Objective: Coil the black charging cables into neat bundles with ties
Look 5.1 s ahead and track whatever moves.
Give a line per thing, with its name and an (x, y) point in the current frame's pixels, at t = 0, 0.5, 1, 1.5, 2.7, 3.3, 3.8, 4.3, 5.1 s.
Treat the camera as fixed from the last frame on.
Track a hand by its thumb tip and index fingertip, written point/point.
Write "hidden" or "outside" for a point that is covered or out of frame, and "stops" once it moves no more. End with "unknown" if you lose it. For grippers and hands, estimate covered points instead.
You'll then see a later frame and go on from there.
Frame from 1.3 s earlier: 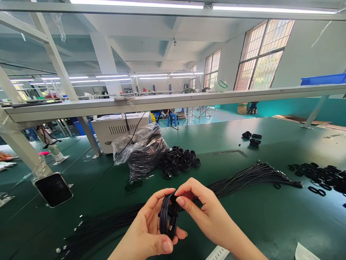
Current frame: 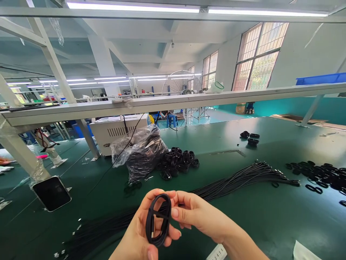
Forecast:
black charging cable: (158, 220) (170, 207) (169, 208) (165, 210) (165, 211) (172, 218) (173, 207) (173, 210) (163, 214)
left hand: (153, 256)/(161, 189) (172, 225)/(166, 182) (177, 218)/(170, 189) (171, 223)/(167, 191) (175, 221)/(170, 193) (182, 232)/(182, 209) (168, 201)/(180, 211) (172, 221)/(181, 215) (159, 203)/(174, 206)
right hand: (172, 208)/(172, 210) (175, 196)/(181, 205) (174, 193)/(178, 205) (170, 207)/(170, 216) (161, 230)/(154, 196) (179, 209)/(159, 195) (179, 193)/(168, 189) (175, 195)/(165, 195) (177, 190)/(164, 191)

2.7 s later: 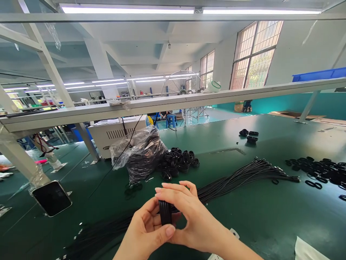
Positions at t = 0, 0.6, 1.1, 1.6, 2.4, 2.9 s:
black charging cable: (165, 212) (173, 219) (174, 208) (174, 211) (164, 216) (171, 212)
left hand: (176, 222)/(171, 194) (183, 233)/(183, 209) (169, 202)/(181, 212) (173, 222)/(182, 216) (160, 204)/(175, 206) (175, 213)/(181, 208)
right hand: (163, 231)/(154, 198) (180, 209)/(159, 196) (180, 194)/(169, 189) (175, 196)/(166, 196) (177, 191)/(164, 192) (175, 187)/(165, 197)

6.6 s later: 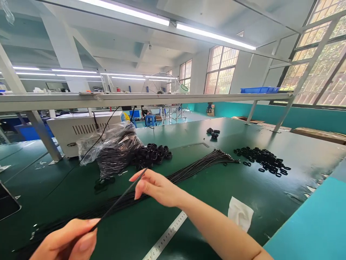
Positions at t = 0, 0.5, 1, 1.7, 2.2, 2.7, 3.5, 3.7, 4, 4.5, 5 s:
black charging cable: (127, 192) (142, 184) (155, 178) (133, 207) (131, 214) (156, 206) (105, 228) (114, 230) (119, 216) (88, 254) (167, 218)
right hand: (138, 185)/(131, 186) (185, 143)/(182, 142) unknown

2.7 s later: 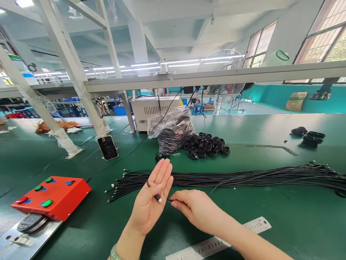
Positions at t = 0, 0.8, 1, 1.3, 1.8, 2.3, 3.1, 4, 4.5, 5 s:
black charging cable: (210, 194) (166, 190) (172, 195) (175, 186) (154, 203) (223, 213) (178, 205) (168, 209) (167, 205) (176, 214)
left hand: (161, 184)/(163, 161) (180, 235)/(198, 205) (183, 237)/(206, 222) (195, 226)/(199, 217) (169, 226)/(184, 192) (159, 184)/(161, 162) (177, 209)/(189, 198) (176, 197)/(188, 186) (167, 184)/(174, 170) (180, 191)/(196, 201)
right hand: (174, 201)/(169, 204) (184, 183)/(170, 173) (176, 208)/(164, 190) (172, 206)/(165, 201) (172, 196)/(173, 203) (181, 226)/(184, 231) (184, 198)/(182, 201) (176, 198)/(170, 196) (176, 214)/(177, 217) (184, 197)/(184, 201)

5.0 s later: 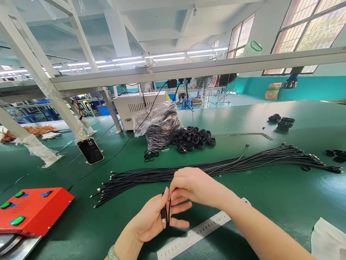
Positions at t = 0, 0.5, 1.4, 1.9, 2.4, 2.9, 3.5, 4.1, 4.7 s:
black charging cable: (167, 210) (151, 203) (165, 215) (140, 190) (164, 209) (131, 189) (164, 205) (154, 200) (158, 194)
left hand: (170, 187)/(185, 194) (154, 180)/(167, 171) (169, 189)/(188, 197) (138, 172)/(147, 160) (168, 187)/(182, 191) (123, 172)/(134, 159) (169, 188)/(181, 196) (155, 183)/(161, 175) (161, 182)/(168, 177)

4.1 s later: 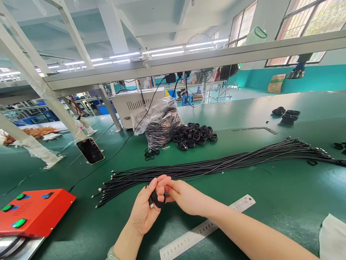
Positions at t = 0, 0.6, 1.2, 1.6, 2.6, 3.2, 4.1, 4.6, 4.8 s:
black charging cable: (155, 198) (159, 192) (158, 190) (160, 199) (164, 195) (166, 196) (169, 190) (164, 186) (162, 190)
left hand: (156, 181)/(161, 173) (162, 180)/(168, 175) (164, 186)/(169, 187) (165, 189)/(175, 185) (169, 187)/(174, 196) (168, 187)/(176, 195) (168, 188)/(172, 198) (171, 184)/(173, 178) (163, 180)/(171, 176)
right hand: (164, 187)/(159, 198) (156, 209)/(158, 202) (159, 206)/(160, 204) (159, 216)/(156, 215) (159, 207)/(161, 205) (158, 212)/(161, 201) (161, 195)/(163, 193) (164, 192)/(164, 184) (162, 208)/(158, 191)

